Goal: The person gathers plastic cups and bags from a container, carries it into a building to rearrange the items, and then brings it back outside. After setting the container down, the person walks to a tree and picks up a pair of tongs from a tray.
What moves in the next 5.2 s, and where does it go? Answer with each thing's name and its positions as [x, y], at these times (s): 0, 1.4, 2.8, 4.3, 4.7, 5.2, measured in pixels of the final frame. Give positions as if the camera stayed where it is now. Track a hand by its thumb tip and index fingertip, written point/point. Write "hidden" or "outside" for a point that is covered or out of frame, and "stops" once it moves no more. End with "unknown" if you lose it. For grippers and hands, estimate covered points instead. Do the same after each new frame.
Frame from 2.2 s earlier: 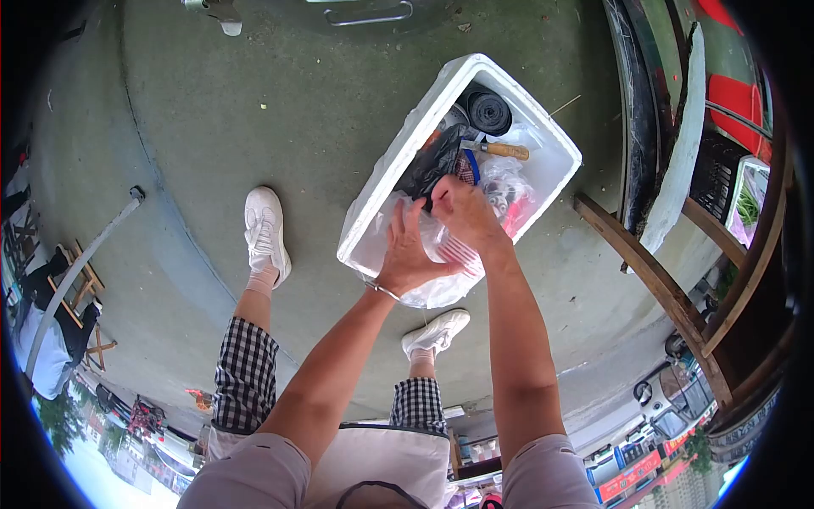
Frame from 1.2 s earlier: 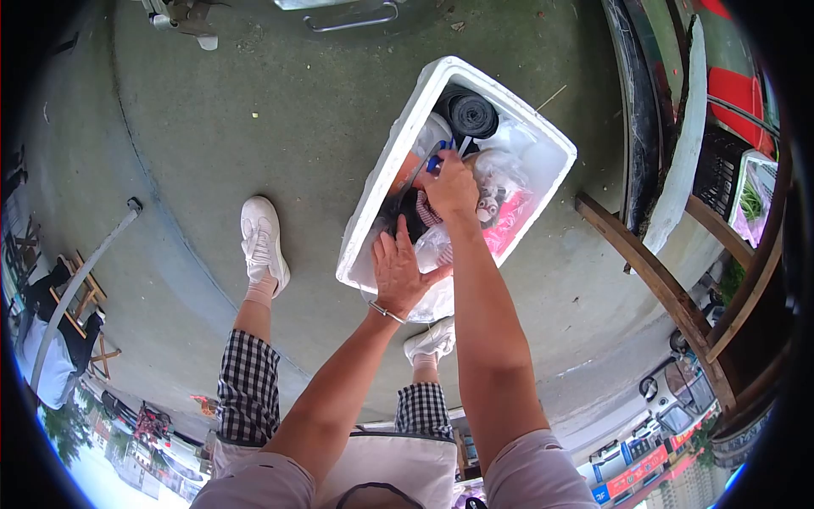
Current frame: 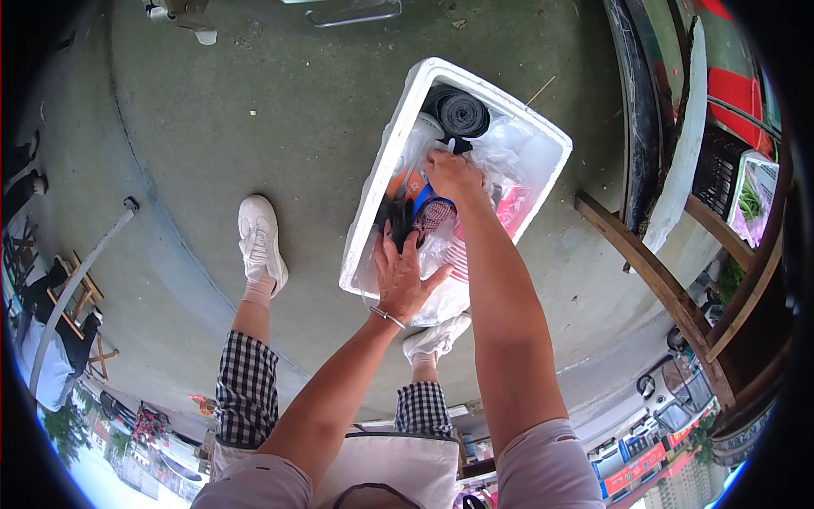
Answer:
white foam box: [454, 185] [432, 300] hidden hidden hidden hidden
sleeve of pink cups: [490, 227] [432, 358] hidden hidden hidden hidden
clear bag of plastic lids: [439, 282] [536, 466] hidden hidden hidden hidden
checkered cloth with blue trim: [432, 209] [507, 407] hidden hidden hidden hidden
left hand: [450, 269]/[412, 233] [367, 360]/[359, 331] unknown
right hand: [425, 164]/[436, 160] [475, 497]/[488, 498] unknown

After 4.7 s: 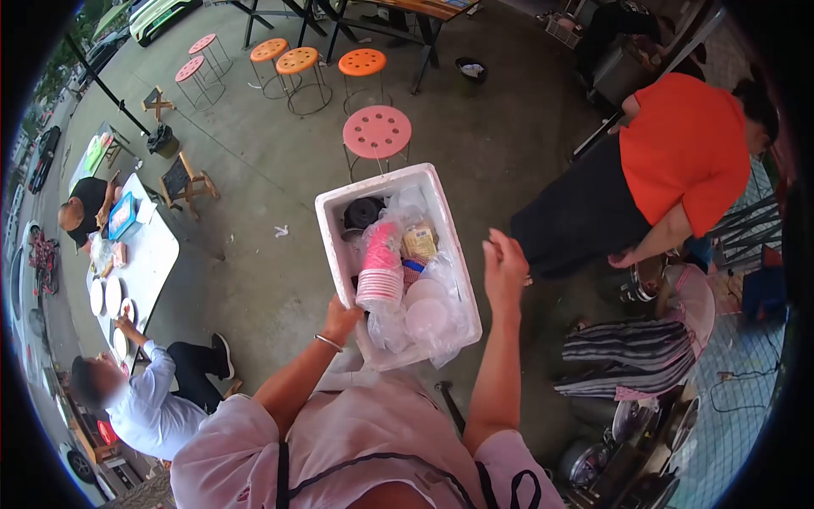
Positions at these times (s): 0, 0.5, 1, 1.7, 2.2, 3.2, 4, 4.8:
white foam box: [398, 265] [507, 141] [541, 42] [539, 0] outside outside outside outside
sleeve of pink cups: [380, 267] [496, 136] [534, 39] outside outside outside outside outside
clear bag of plastic lids: [430, 312] [523, 179] [560, 59] [556, 1] outside outside outside outside
checkered cloth with blue trim: [412, 270] [518, 149] [548, 45] [543, 2] outside outside hidden hidden
left hand: [360, 311]/[361, 296] [469, 150]/[471, 142] [528, 45]/[525, 43] outside/[531, 0] outside outside outside outside
right hand: [487, 248]/[492, 235] [534, 60]/[530, 63] [583, 46]/[584, 42] [553, 3]/outside outside outside outside outside

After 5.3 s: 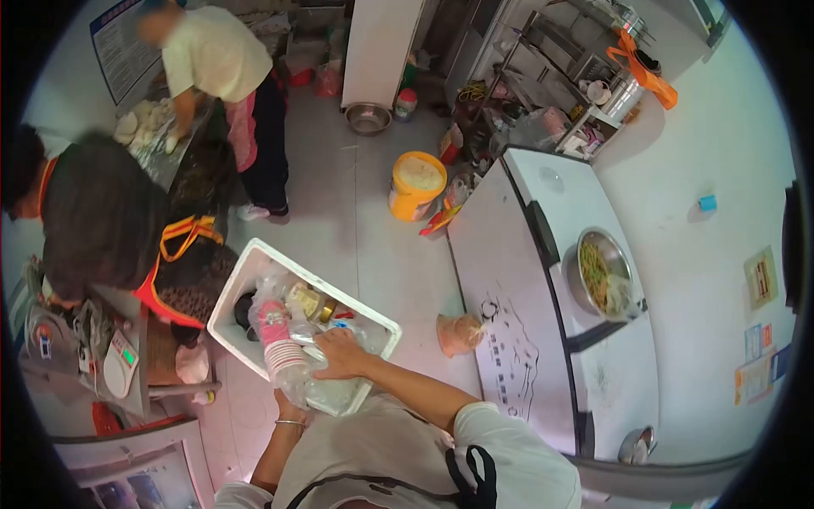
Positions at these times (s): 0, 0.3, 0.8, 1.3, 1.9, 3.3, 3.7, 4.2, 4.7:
white foam box: [303, 326] [368, 235] [379, 171] [358, 138] [342, 87] [341, 91] [382, 77] [402, 70] [384, 76]
sleeve of pink cups: [279, 338] [347, 247] [362, 177] [336, 146] [341, 96] [323, 95] [373, 52] [396, 64] [393, 43]
clear bag of plastic lids: [328, 379] [384, 303] [390, 234] [364, 161] hidden [339, 85] [370, 91] [395, 76] [371, 79]
checkered cloth with blue trim: hidden [370, 255] [379, 197] [357, 149] hidden [341, 96] [380, 82] [405, 72] [388, 78]
left hand: [291, 374]/[293, 366] [348, 279]/[350, 274] [350, 190]/[362, 194] [332, 152]/[332, 160] [342, 106]/[329, 110] [313, 102]/[318, 105] [350, 81]/[349, 83] [379, 65]/[382, 67] [360, 66]/[364, 70]
right hand: [322, 366]/[317, 336] [386, 252]/[381, 263] [375, 195]/[376, 195] [347, 139]/[347, 139] [340, 108]/[336, 109] [348, 74]/[349, 75] [355, 59]/[355, 49] [377, 64]/[377, 61] [381, 43]/[385, 43]

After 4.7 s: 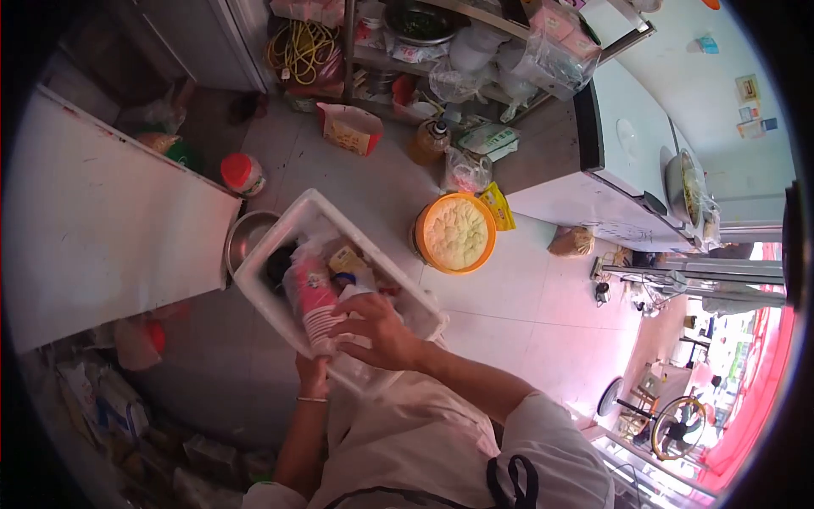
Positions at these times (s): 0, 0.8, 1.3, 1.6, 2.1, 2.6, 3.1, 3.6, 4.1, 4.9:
white foam box: [337, 288] [301, 293] [306, 311] [283, 322] [301, 367] [300, 379] [273, 380] [298, 387] [367, 380] [484, 335]
sleeve of pink cups: [317, 299] [293, 308] [311, 322] [292, 334] [313, 373] [325, 367] [293, 376] [316, 378] [385, 377] [483, 319]
clear bag of plastic lids: [365, 324] [337, 303] [324, 284] [293, 292] [297, 343] [281, 378] [264, 364] [280, 367] [350, 361] [449, 348]
checkered cloth with blue trim: [345, 279] [299, 279] [290, 302] [270, 316] [289, 367] [305, 363] [270, 370] [293, 379] [366, 390] [483, 341]
left hand: [329, 356]/[316, 335] [312, 340]/[302, 335] [346, 323]/[338, 331] [318, 326]/[312, 336] [331, 363]/[333, 372] [337, 355]/[340, 360] [307, 363]/[312, 369] [323, 357]/[330, 366] [393, 355]/[410, 363] [471, 313]/[477, 301]
right hand: [347, 349]/[338, 331] [325, 260]/[294, 259] [227, 275]/[235, 310] [152, 292]/[175, 325] [223, 380]/[234, 380] [278, 378]/[268, 383] [260, 379]/[245, 380] [281, 383]/[269, 388] [356, 384]/[348, 378] [478, 346]/[464, 354]

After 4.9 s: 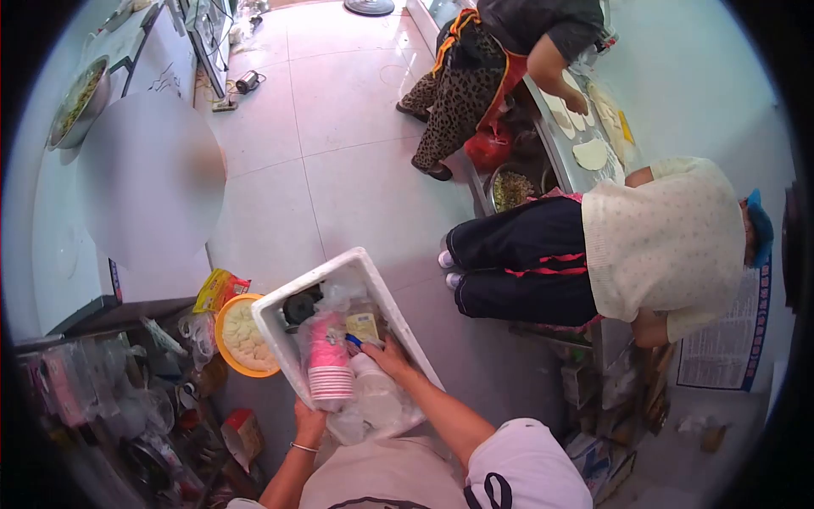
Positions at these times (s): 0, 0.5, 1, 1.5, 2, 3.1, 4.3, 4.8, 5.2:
white foam box: [346, 346] [306, 278] [311, 214] [299, 244] [295, 294] [423, 499] [492, 441] [342, 401] [275, 427]
sleeve of pink cups: [329, 363] [283, 294] [288, 250] [290, 252] [294, 313] [428, 496] [487, 455] [344, 449] [283, 443]
clear bag of plastic lids: [379, 397] [326, 318] [339, 259] [330, 246] [328, 301] [466, 483] [534, 440] [411, 434] [320, 408]
checkered cloth with blue trim: [354, 342] [302, 273] [301, 232] [301, 228] [295, 282] [415, 485] hidden hidden hidden
left hand: [331, 398]/[314, 382] [293, 328]/[285, 318] [306, 272]/[295, 270] [303, 275]/[294, 274] [316, 343]/[295, 347] [460, 502]/[443, 507] [505, 470]/[478, 470] [388, 466]/[356, 462] [327, 452]/[313, 457]
right hand: [363, 345]/[380, 333] [325, 265]/[323, 241] [371, 199]/[371, 181] [375, 234]/[374, 220] [359, 256]/[341, 237] [415, 503]/[389, 499] [557, 411]/[544, 404] [434, 330]/[417, 301] [306, 366]/[285, 343]

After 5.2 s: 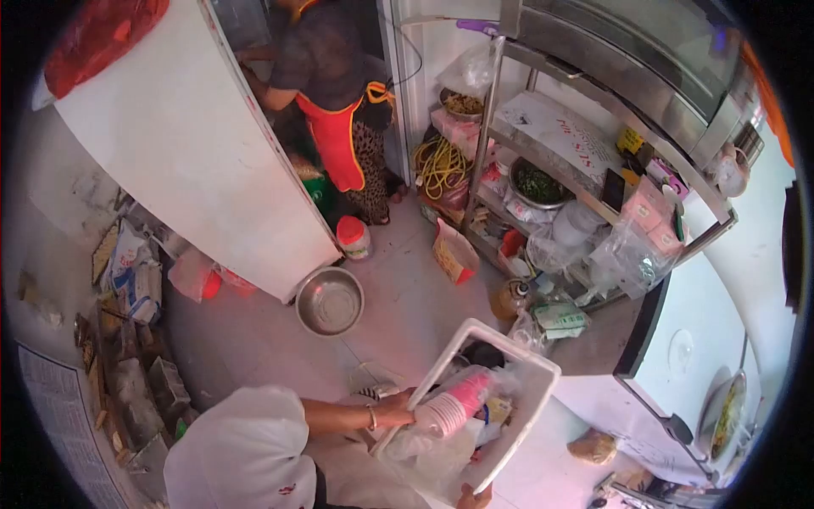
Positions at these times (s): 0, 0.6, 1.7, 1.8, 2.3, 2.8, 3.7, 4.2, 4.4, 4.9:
white foam box: [466, 412] [394, 304] [376, 229] [375, 233] [347, 238] [352, 195] [350, 173] [349, 162] [350, 171] [372, 208]
sleeve of pink cups: [455, 403] [377, 302] [342, 220] [339, 223] [321, 239] [330, 197] [329, 174] [328, 162] [331, 170] [350, 202]
clear bag of plastic lids: [443, 461] [412, 343] [380, 237] [379, 241] [371, 258] [375, 216] [373, 191] [371, 178] [372, 188] [392, 240]
left hand: [420, 419]/[424, 392] [359, 339]/[358, 330] [336, 252]/[345, 253] [335, 255]/[344, 256] [312, 276]/[316, 273] [324, 225]/[323, 225] unknown
right hand: [465, 481]/[482, 476] [485, 399]/[484, 396] [474, 440]/[474, 437] [474, 448]/[473, 445] [470, 437]/[467, 435] [466, 374]/[471, 367] unknown

